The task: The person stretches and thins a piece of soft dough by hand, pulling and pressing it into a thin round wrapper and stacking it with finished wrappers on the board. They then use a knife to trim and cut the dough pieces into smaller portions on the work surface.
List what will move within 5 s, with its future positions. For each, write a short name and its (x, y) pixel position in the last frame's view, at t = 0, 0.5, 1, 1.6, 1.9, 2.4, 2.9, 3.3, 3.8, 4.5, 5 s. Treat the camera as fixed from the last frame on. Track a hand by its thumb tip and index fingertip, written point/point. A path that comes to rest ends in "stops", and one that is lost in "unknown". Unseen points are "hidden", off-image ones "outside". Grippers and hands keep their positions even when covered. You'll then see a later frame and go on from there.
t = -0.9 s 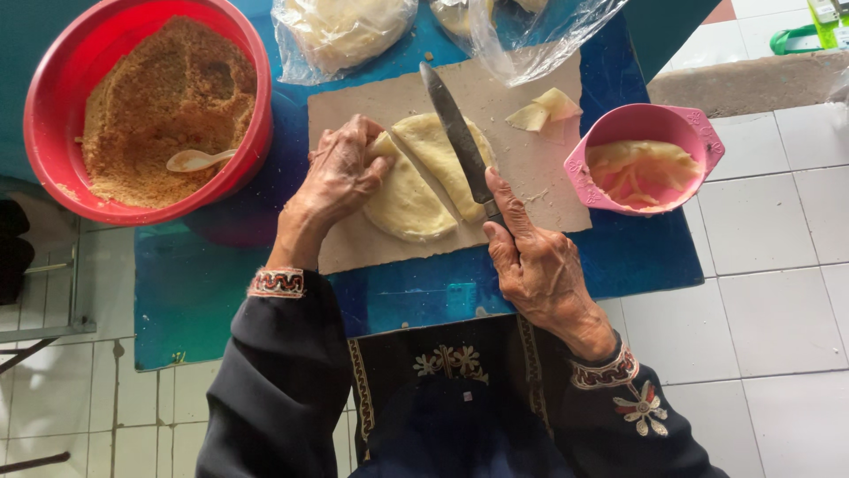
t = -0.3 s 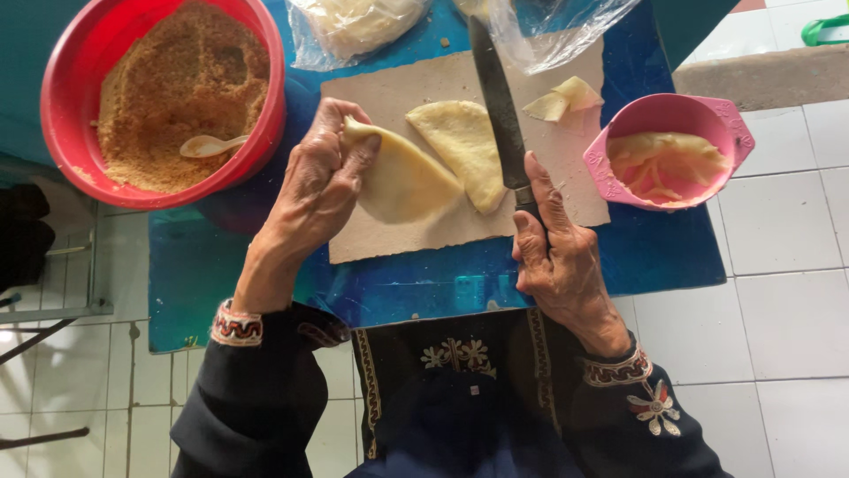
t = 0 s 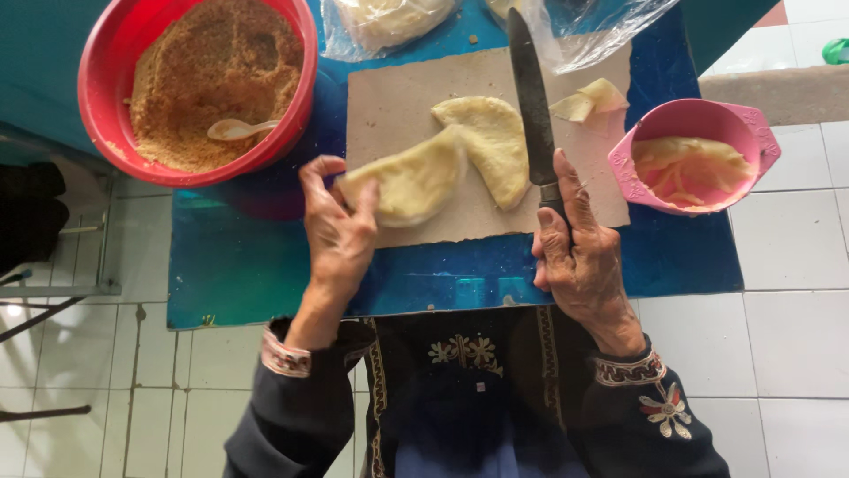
kitchen knife with black handle: (537, 126) (462, 218) (453, 235) (449, 229) (449, 230) (448, 225) (467, 244) (479, 255) (513, 284) (387, 115) (457, 84)
pale folded dough piece: (411, 183) (411, 198) (412, 199) (421, 194) (425, 194) (428, 196) (430, 197) (430, 196) (404, 206) (407, 204) (416, 208)
pale folded dough wedge: hidden hidden hidden hidden hidden hidden hidden hidden (442, 179) (438, 185) (454, 162)
left hand: (379, 170)/(342, 148) (363, 198)/(303, 168) (355, 197)/(313, 175) (422, 220)/(401, 186) (424, 222)/(409, 197) (426, 218)/(410, 196) (429, 213)/(413, 194) (430, 215)/(413, 196) (418, 208)/(380, 169) (419, 211)/(393, 184) (421, 211)/(395, 186)
right hand: (540, 216)/(560, 153) (504, 290)/(495, 229) (495, 309)/(484, 246) (501, 310)/(481, 246) (501, 311)/(479, 249) (499, 304)/(477, 244) (514, 327)/(495, 263) (528, 339)/(508, 281) (573, 380)/(552, 312) (456, 165)/(446, 141) (469, 151)/(476, 124)

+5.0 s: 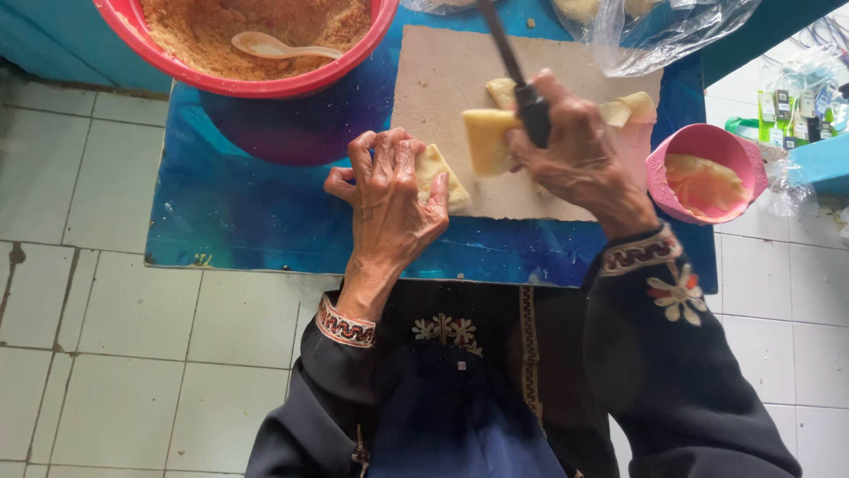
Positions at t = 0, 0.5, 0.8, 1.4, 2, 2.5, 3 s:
kitchen knife with black handle: (512, 64) (492, 83) (496, 92) (630, 94) (613, 115) (616, 113) (609, 118)
pale folded dough piece: (436, 179) (445, 201) (441, 203) (448, 201) (424, 203) (393, 185) (334, 179)
pale folded dough wedge: (490, 141) (439, 160) (439, 165) (431, 171) (421, 182) (391, 166) (307, 163)
left hand: (440, 184)/(421, 153) (421, 150)/(395, 111) (425, 151)/(398, 103) (444, 170)/(419, 118) (413, 180)/(398, 158) (383, 153)/(363, 148) (344, 151)/(315, 123)
right hand: (507, 132)/(520, 107) (444, 156)/(463, 142) (453, 173)/(471, 171) (578, 175)/(600, 182) (551, 190)/(563, 198) (551, 189)/(566, 196) (547, 192)/(561, 202)

